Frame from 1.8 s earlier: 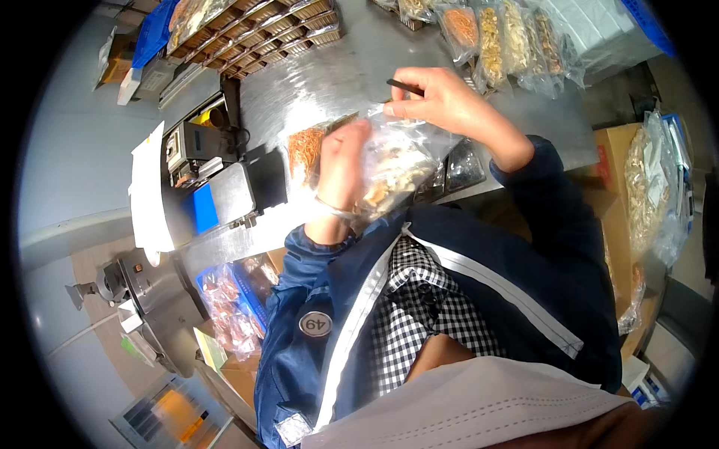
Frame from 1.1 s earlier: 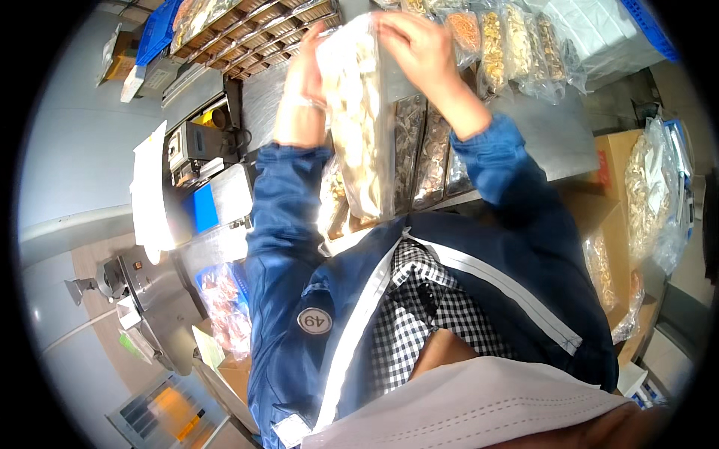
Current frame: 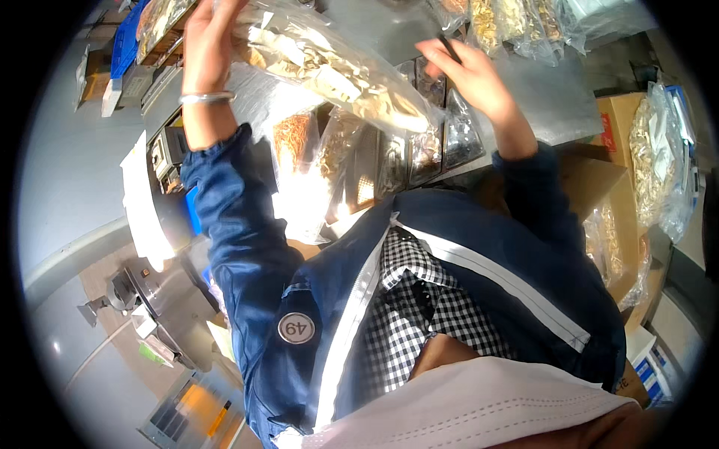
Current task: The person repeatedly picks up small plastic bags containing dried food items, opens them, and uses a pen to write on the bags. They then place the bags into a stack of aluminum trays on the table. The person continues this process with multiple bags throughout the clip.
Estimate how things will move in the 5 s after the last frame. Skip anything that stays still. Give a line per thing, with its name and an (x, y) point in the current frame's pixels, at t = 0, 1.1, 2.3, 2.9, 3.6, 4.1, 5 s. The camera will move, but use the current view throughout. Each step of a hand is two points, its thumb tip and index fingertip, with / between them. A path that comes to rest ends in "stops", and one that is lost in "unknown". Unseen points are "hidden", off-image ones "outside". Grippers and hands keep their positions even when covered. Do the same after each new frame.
clear bag of white dried slices: (335, 74) (342, 206) (359, 106) (348, 105) (344, 128) (393, 61) (393, 61)
thin black pen-like tool: (451, 49) (379, 148) (390, 82) (376, 80) (383, 78) (388, 77) (400, 95)
left hand: outside (355, 212)/(348, 184) (374, 64)/(371, 81) (351, 89)/(348, 89) (378, 112)/(349, 83) (384, 121)/(378, 95) (360, 105)/(357, 91)
right hand: (429, 54)/(419, 46) (372, 155)/(370, 153) (379, 89)/(385, 95) (369, 84)/(376, 86) (371, 88)/(376, 82) (384, 84)/(388, 88) (396, 100)/(401, 105)

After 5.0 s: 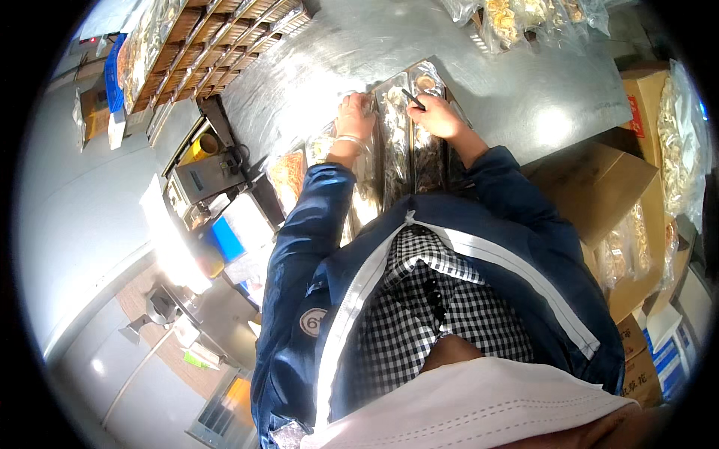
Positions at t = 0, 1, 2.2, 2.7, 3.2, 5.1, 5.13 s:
clear bag of yellow dried mushrooms: (320, 152) (320, 152) (320, 152) (320, 152) (320, 152) (303, 212) (294, 214)
thin black pen-like tool: (413, 100) (473, 101) (482, 113) (482, 112) (436, 49) (370, 161) (379, 148)
left hand: (372, 115)/(366, 99) (375, 123)/(367, 105) (401, 87)/(399, 62) (426, 92)/(406, 65) (437, 111)/(410, 82) (244, 190)/(248, 166) (247, 200)/(247, 176)
right hand: (410, 107)/(416, 110) (463, 107)/(470, 102) (470, 118)/(476, 120) (470, 122)/(477, 122) (438, 61)/(442, 58) (351, 192)/(342, 162) (363, 178)/(354, 156)

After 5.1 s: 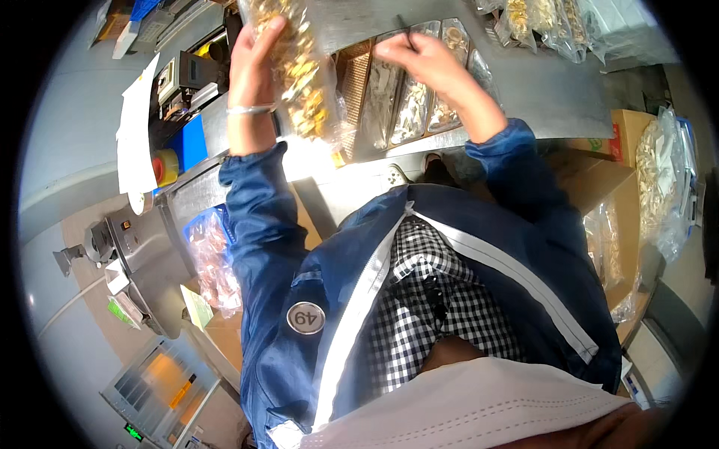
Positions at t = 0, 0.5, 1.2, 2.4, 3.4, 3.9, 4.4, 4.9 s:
clear bag of yellow dried mushrooms: (297, 76) (317, 144) (342, 133) (251, 81) (414, 149) (407, 154) (336, 81) (407, 70)
thin black pen-like tool: (407, 36) (423, 33) (421, 33) (431, 74) (467, 39) (427, 81) (416, 34) outside
left hand: (274, 23)/(278, 17) (314, 137)/(312, 120) (340, 129)/(328, 109) (219, 78)/(225, 64) (419, 154)/(412, 121) (420, 150)/(420, 92) (326, 2)/(324, 6) outside
right hand: (385, 53)/(377, 44) (400, 33)/(397, 42) (401, 31)/(400, 28) (408, 65)/(402, 86) (447, 56)/(448, 41) (414, 95)/(409, 90) (401, 7)/outside outside

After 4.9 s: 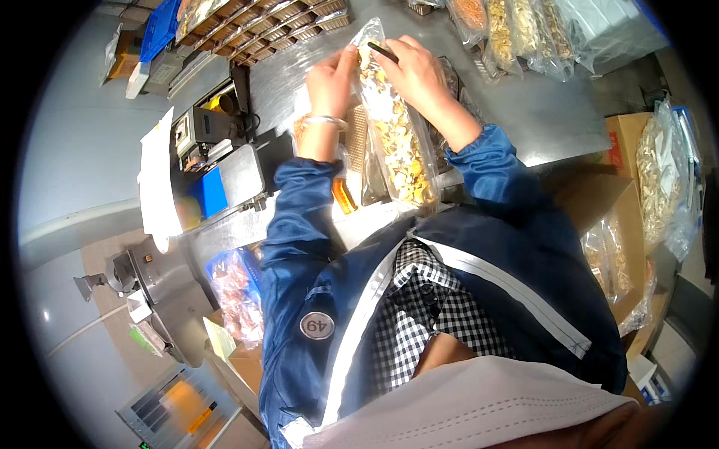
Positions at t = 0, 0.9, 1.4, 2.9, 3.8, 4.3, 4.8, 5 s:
clear bag of yellow dried mushrooms: (395, 129) (344, 91) (304, 147) (345, 144) (340, 160) (340, 160) (326, 137) (326, 137)
clear bag of orange dried strands: (300, 135) (300, 135) (300, 135) (300, 135) (300, 135) (300, 135) (276, 154) (278, 149)
thin black pen-like tool: (384, 53) (433, 121) hidden (366, 96) (352, 104) (362, 97) (338, 119) (327, 129)
left hand: (353, 48)/(354, 61) (257, 30)/(260, 22) (272, 169)/(257, 149) (350, 93)/(351, 96) (360, 129)/(349, 105) (364, 146)/(353, 115) (316, 170)/(295, 147) (310, 177)/(301, 154)
right hand: (375, 59)/(387, 49) (426, 119)/(431, 110) (387, 124)/(390, 124) (356, 101)/(364, 100) (361, 108)/(365, 111) (364, 108)/(369, 108) (337, 127)/(345, 124) (313, 139)/(325, 130)

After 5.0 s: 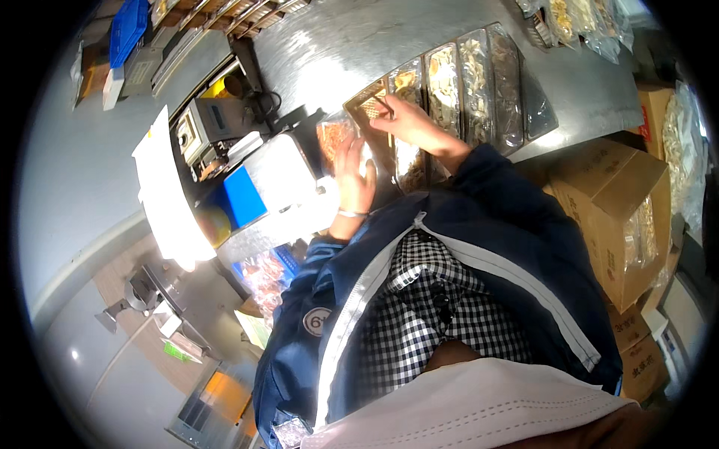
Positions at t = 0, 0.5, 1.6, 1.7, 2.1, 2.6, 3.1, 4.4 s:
clear bag of orange dried strands: (336, 140) (324, 169) (500, 394) (535, 418) (553, 363) (519, 350) (503, 327) (460, 372)
thin black pen-like tool: (384, 106) (344, 105) (596, 153) (578, 150) (507, 143) (519, 168) (583, 190) (506, 204)
left hand: (370, 164)/(355, 138) (372, 196)/(358, 174) (430, 247)/(409, 170) (448, 250)/(428, 177) (464, 248)/(456, 174) (436, 238)/(425, 176) (437, 223)/(415, 173) (297, 144)/(326, 108)
right hand: (371, 120)/(379, 106) (341, 122)/(347, 115) (545, 160)/(538, 140) (492, 190)/(487, 156) (484, 159)/(491, 155) (490, 195)/(503, 190) (573, 179)/(547, 162) (475, 213)/(471, 203)

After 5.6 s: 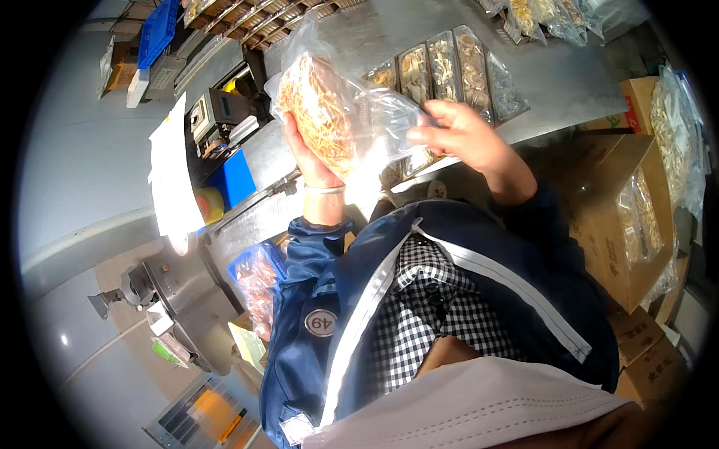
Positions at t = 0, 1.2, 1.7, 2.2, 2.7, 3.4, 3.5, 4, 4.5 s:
clear bag of orange dried strands: (324, 114) (414, 175) (417, 173) (392, 160) (392, 105) (387, 171) (385, 171) (398, 172) (409, 206)
thin black pen-like tool: hidden (415, 104) (414, 101) (420, 85) (425, 70) (443, 86) (445, 88) (459, 102) (437, 138)
left hand: (283, 114)/(313, 87) (398, 169)/(398, 134) (410, 160)/(380, 110) (355, 123)/(366, 118) (350, 81)/(364, 87) (363, 116)/(377, 118) (350, 123)/(364, 129) (330, 161)/(347, 149) (342, 216)/(354, 192)
right hand: (412, 132)/(422, 131) (400, 116)/(425, 114) (397, 120)/(406, 123) (428, 121)/(428, 112) (413, 73)/(420, 69) (376, 134)/(381, 129) (386, 122)/(390, 118) (424, 117)/(424, 119) (418, 155)/(419, 162)

